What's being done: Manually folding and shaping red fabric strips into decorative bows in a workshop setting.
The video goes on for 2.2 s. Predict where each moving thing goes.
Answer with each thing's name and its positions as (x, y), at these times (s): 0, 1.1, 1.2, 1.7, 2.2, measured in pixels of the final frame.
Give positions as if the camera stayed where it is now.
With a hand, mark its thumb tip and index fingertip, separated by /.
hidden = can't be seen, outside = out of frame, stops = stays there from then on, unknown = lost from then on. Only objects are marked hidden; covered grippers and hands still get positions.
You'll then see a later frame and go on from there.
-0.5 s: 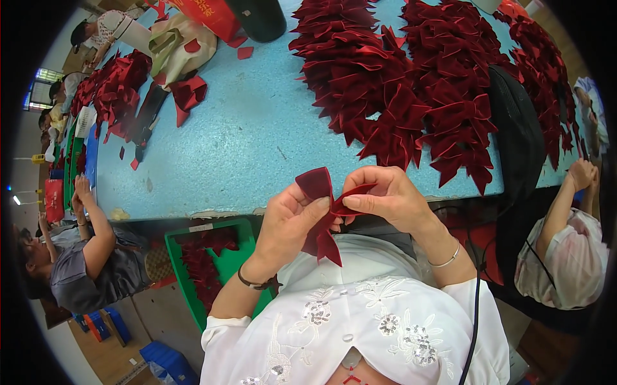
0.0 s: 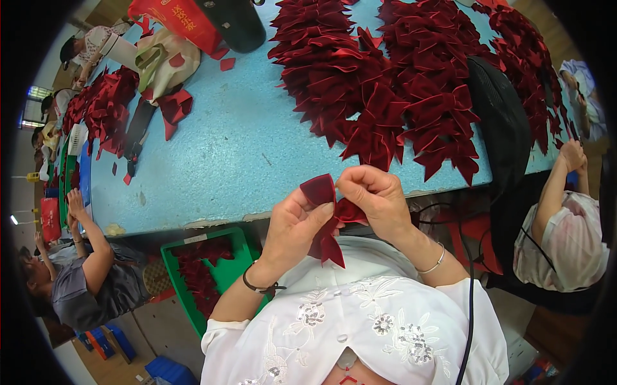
red velvet ribbon bow: (334, 214) (336, 234) (333, 234) (320, 242) (304, 222)
left hand: (327, 204)/(330, 189) (337, 232)/(342, 224) (334, 233)/(339, 225) (321, 238)/(326, 234) (301, 217)/(309, 216)
right hand: (344, 184)/(340, 182) (370, 205)/(366, 204) (371, 199)/(368, 196) (358, 202)/(361, 190) (330, 239)/(330, 233)

